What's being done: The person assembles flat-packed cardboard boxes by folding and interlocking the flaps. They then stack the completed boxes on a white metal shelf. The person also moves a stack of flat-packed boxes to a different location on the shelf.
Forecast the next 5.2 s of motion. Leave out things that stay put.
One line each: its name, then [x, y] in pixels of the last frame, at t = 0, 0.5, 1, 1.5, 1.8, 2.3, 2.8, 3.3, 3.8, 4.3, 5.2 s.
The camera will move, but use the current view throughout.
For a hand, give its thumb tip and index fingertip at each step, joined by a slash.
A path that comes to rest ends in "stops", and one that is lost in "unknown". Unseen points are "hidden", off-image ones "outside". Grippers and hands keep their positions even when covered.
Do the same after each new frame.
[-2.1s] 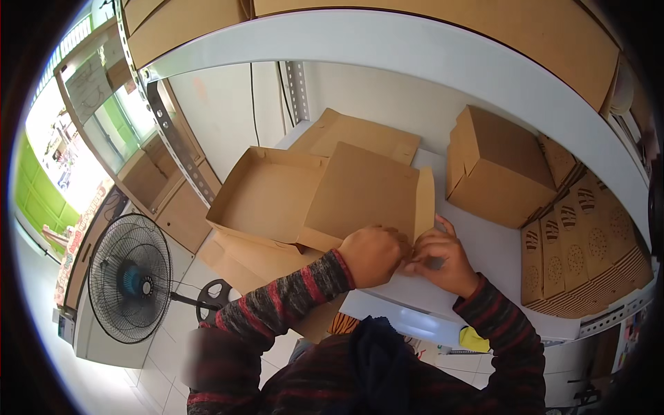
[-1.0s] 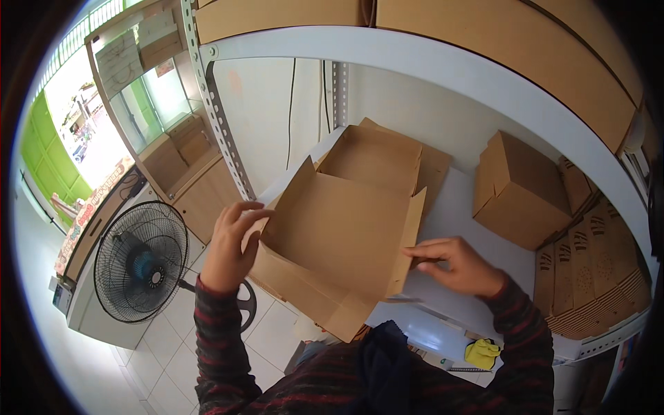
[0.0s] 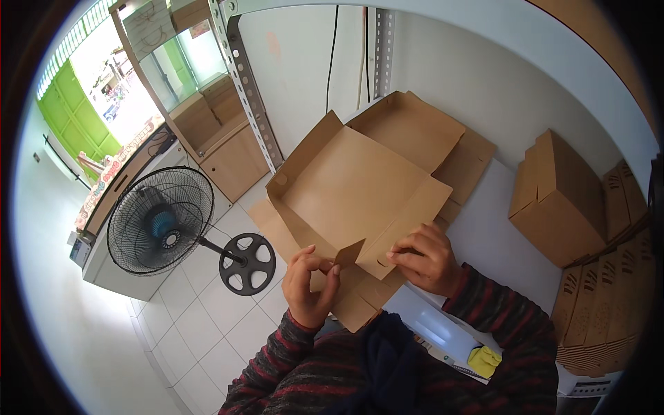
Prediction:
brown cardboard box: [363, 184] [371, 187] [375, 184] [378, 183] [375, 184] [374, 182] [376, 182] [376, 182] [377, 180] [384, 200] [392, 247]
left hand: [333, 266]/[329, 266] [369, 272]/[367, 267] [368, 275]/[378, 261] [376, 289]/[385, 265] [372, 286]/[374, 272] [365, 278]/[365, 275] [366, 271]/[362, 270] [368, 271]/[363, 269] [354, 285]/[346, 265] [278, 258]/[271, 235] [324, 269]/[295, 232]
right hand: [400, 260]/[397, 257] [398, 274]/[393, 273] [399, 283]/[398, 282] [393, 278]/[389, 273] [393, 269]/[385, 254] [387, 270]/[387, 268] [382, 270]/[369, 240] [384, 271]/[371, 239] [464, 195]/[458, 177] [448, 258]/[453, 256] [426, 347]/[403, 307]

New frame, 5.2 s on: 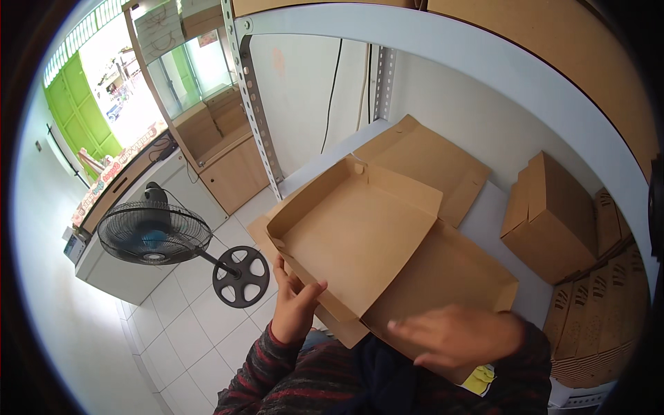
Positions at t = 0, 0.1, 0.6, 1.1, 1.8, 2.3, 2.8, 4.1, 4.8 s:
brown cardboard box: [386, 265] [384, 262] [401, 215] [395, 230] [395, 206] [385, 242] [382, 218] [362, 210] [363, 218]
left hand: [321, 284]/[293, 248] [312, 281]/[290, 239] [322, 148]/[334, 149] [340, 184]/[339, 175] [319, 186]/[333, 175] [294, 234]/[300, 228] [329, 255]/[319, 222] [345, 267]/[304, 230] [312, 240]/[291, 218]
right hand: [418, 359]/[395, 321] [442, 299]/[436, 246] [465, 226]/[456, 194] [455, 203]/[451, 201] [456, 210]/[455, 190] [464, 258]/[471, 206] [433, 276]/[429, 214] [401, 274]/[422, 234] [399, 276]/[422, 234]

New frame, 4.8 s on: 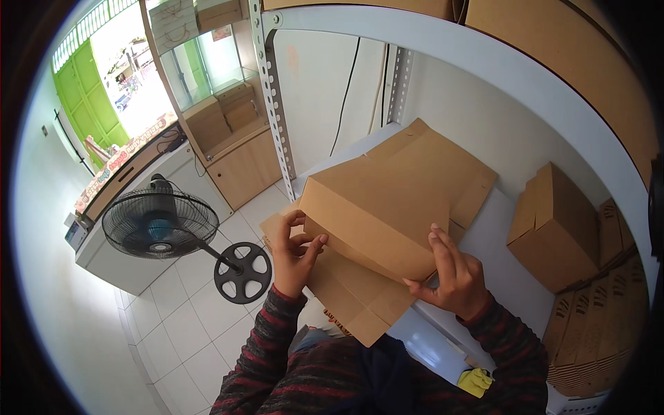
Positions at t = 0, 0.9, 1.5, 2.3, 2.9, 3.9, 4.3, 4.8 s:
brown cardboard box: [376, 218] [369, 212] [366, 205] [362, 185] [469, 158] [583, 207] [583, 205] [577, 203]
brown cardboard box blank: [436, 166] [436, 166] [436, 166] [436, 166] [436, 166] [436, 166] [436, 166] [392, 206]
left hand: [323, 237]/[304, 214] [291, 226]/[294, 214] [311, 221]/[314, 211] [303, 239]/[307, 217] [325, 242]/[327, 209] [309, 259]/[310, 241] [267, 260]/[264, 250] [308, 246]/[319, 240]
right hand: [409, 277]/[434, 236] [405, 282]/[417, 244] [410, 268]/[410, 249] [418, 253]/[418, 225] [549, 212]/[539, 197] [541, 206]/[550, 195] [558, 216]/[562, 214] [420, 292]/[423, 256]

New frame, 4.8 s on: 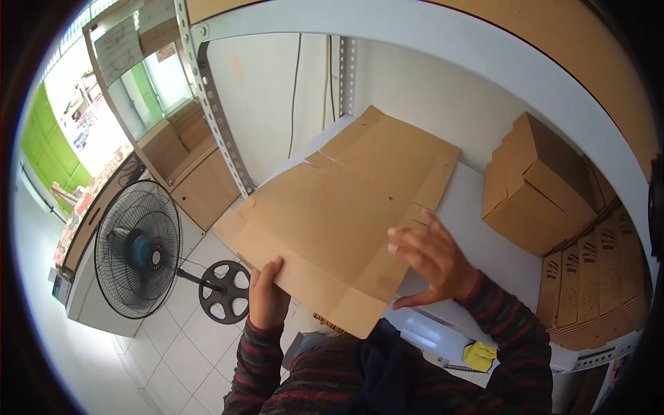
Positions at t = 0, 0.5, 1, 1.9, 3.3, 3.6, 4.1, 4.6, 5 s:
brown cardboard box blank: [348, 207] [345, 214] [335, 222] [327, 216] [335, 236] [343, 243] [352, 252] [359, 236] [353, 223]
left hand: [277, 259]/[287, 251] [301, 302]/[272, 272] [344, 337]/[329, 314] [328, 312]/[340, 309] [263, 272]/[255, 255] [273, 281]/[276, 260] [274, 282]/[279, 268] [266, 273]/[267, 257] [248, 269]/[246, 254]
right hand: [399, 285]/[395, 250] [381, 290]/[371, 282] [392, 281]/[383, 273] [338, 236]/[332, 201] [288, 213]/[259, 204] [297, 213]/[279, 207] [323, 235]/[318, 232] [335, 233]/[318, 214] [438, 227]/[420, 203]

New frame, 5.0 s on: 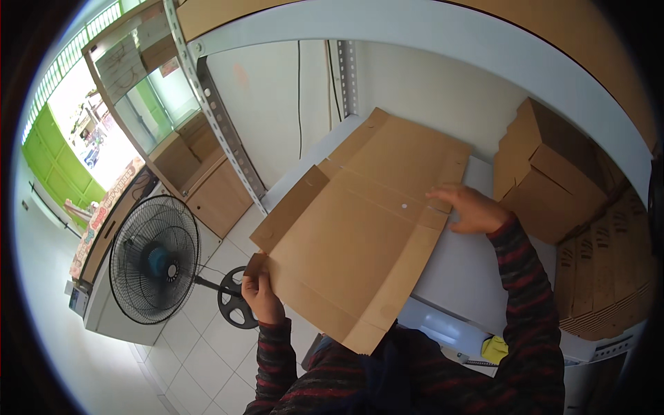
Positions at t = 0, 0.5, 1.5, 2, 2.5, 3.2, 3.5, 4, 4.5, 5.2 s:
brown cardboard box blank: [363, 218] [357, 216] [374, 217] [380, 215] [388, 216] [384, 223] [386, 219] [385, 212] [371, 206] [360, 196]
left hand: [263, 270]/[261, 256] [297, 292]/[288, 274] [315, 180]/[315, 177] [355, 202]/[349, 193] [339, 152]/[334, 158] [382, 174]/[371, 167] [361, 144]/[355, 142] [333, 132]/[347, 120] [315, 81]/[332, 81] [324, 89]/[338, 96]
right hand: [450, 218]/[430, 196] [415, 205]/[419, 186] [453, 186]/[463, 178] [415, 222]/[428, 210] [466, 182]/[470, 186] [419, 182]/[430, 179] [450, 184]/[466, 172] [502, 144]/[497, 138] [479, 141]/[490, 125] [411, 112]/[439, 95]

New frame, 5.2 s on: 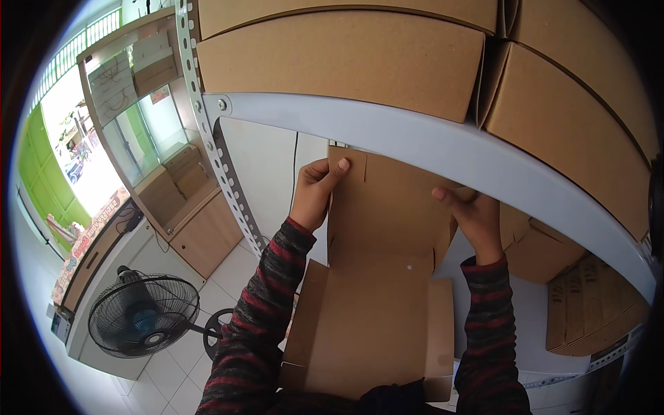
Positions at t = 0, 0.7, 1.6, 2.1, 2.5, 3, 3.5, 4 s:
brown cardboard box blank: [379, 272] [377, 263] [428, 257] [433, 263] [433, 263] [432, 262] [422, 258] [426, 263]
left hand: [343, 161]/[354, 165] [275, 380]/[296, 371] [304, 278]/[304, 237] [345, 302]/[336, 257] [357, 299]/[345, 259] [327, 277]/[320, 238] [326, 319]/[329, 284] [374, 289]/[378, 256]
right hand: [432, 193]/[452, 169] [476, 178]/[485, 170] [547, 279]/[551, 272] [491, 301]/[503, 291] [481, 302]/[485, 298] [475, 308]/[481, 299] [468, 299]/[466, 286] [478, 293]/[474, 284]

